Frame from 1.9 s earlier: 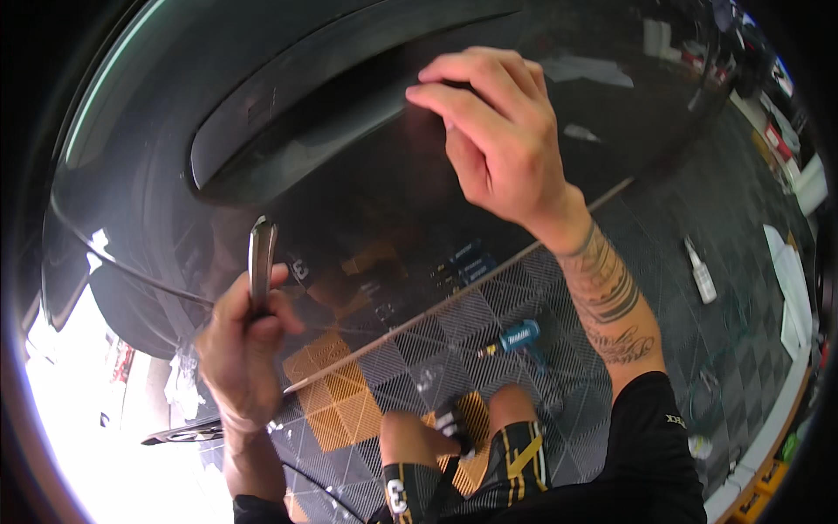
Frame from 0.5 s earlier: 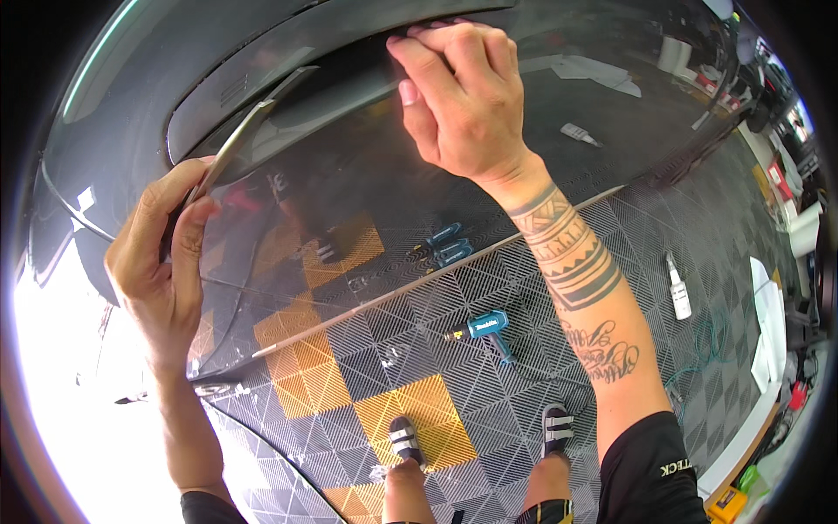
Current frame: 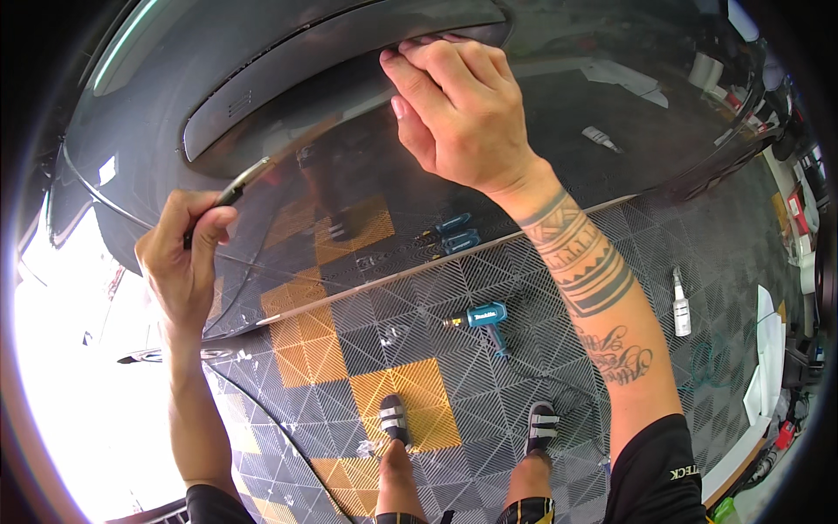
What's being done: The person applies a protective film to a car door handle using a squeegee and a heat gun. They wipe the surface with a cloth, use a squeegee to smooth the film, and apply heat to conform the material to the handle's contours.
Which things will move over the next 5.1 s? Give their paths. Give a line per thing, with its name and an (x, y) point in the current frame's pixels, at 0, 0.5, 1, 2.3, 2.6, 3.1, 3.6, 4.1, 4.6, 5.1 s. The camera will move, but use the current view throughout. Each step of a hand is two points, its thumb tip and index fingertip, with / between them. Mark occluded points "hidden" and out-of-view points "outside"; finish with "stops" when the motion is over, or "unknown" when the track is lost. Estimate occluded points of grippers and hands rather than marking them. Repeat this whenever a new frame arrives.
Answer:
slim metal blade tool with black grip: (238, 187) (219, 152) (230, 136) (237, 133) (235, 130) (228, 135) (227, 144) (238, 121) (248, 105) (243, 101)
dark gray car door handle: (334, 47) (337, 44) (337, 42) (337, 38) (340, 38) (340, 40) (349, 36) (364, 18) (372, 11) (370, 14)
left hand: (226, 209)/(224, 198) (193, 181)/(215, 153) (204, 166)/(226, 140) (216, 167)/(238, 140) (218, 161)/(235, 133) (218, 165)/(232, 143) (204, 172)/(224, 148) (212, 151)/(232, 124) (222, 135)/(245, 107) (220, 138)/(246, 107)
right hand: (397, 97)/(392, 66) (402, 102)/(393, 72) (403, 101)/(393, 73) (410, 98)/(398, 68) (402, 90)/(403, 58) (404, 92)/(405, 61) (410, 86)/(399, 47) (418, 83)/(403, 31) (388, 73)/(414, 30) (384, 74)/(410, 33)

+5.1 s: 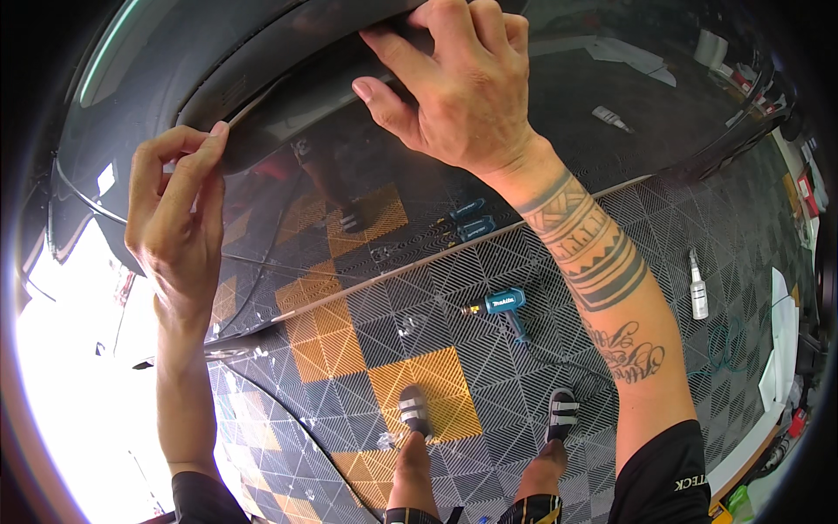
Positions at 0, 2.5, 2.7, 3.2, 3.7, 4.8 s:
slim metal blade tool with black grip: (228, 123) (201, 154) (198, 157) (197, 160) (202, 146) (191, 161)
left hand: (212, 159)/(230, 130) (190, 186)/(203, 163) (187, 187)/(201, 168) (185, 191)/(198, 170) (188, 176)/(202, 158) (177, 192)/(188, 176)
right hand: (358, 81)/(381, 34) (364, 79)/(385, 31) (364, 77)/(386, 28) (358, 91)/(358, 51) (356, 80)/(357, 32) (351, 84)/(359, 33)

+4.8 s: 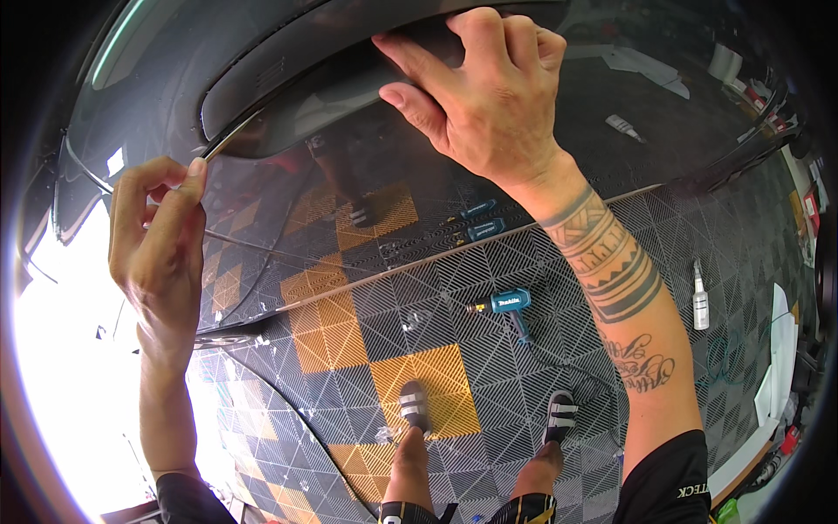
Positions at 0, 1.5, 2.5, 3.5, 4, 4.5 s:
slim metal blade tool with black grip: (209, 153) (182, 177) (171, 194) (152, 223) (308, 460) outside
dark gray car door handle: (364, 22) (357, 26) (356, 28) (348, 34) (345, 55) hidden
left hand: (193, 185)/(206, 169) (159, 223)/(172, 202) (151, 240)/(159, 218) (126, 274)/(129, 249) (301, 469)/(302, 485) outside
right hand: (384, 84)/(393, 32) (382, 88)/(389, 35) (387, 86)/(391, 32) (390, 85)/(397, 31) (402, 74)/(405, 40) unknown

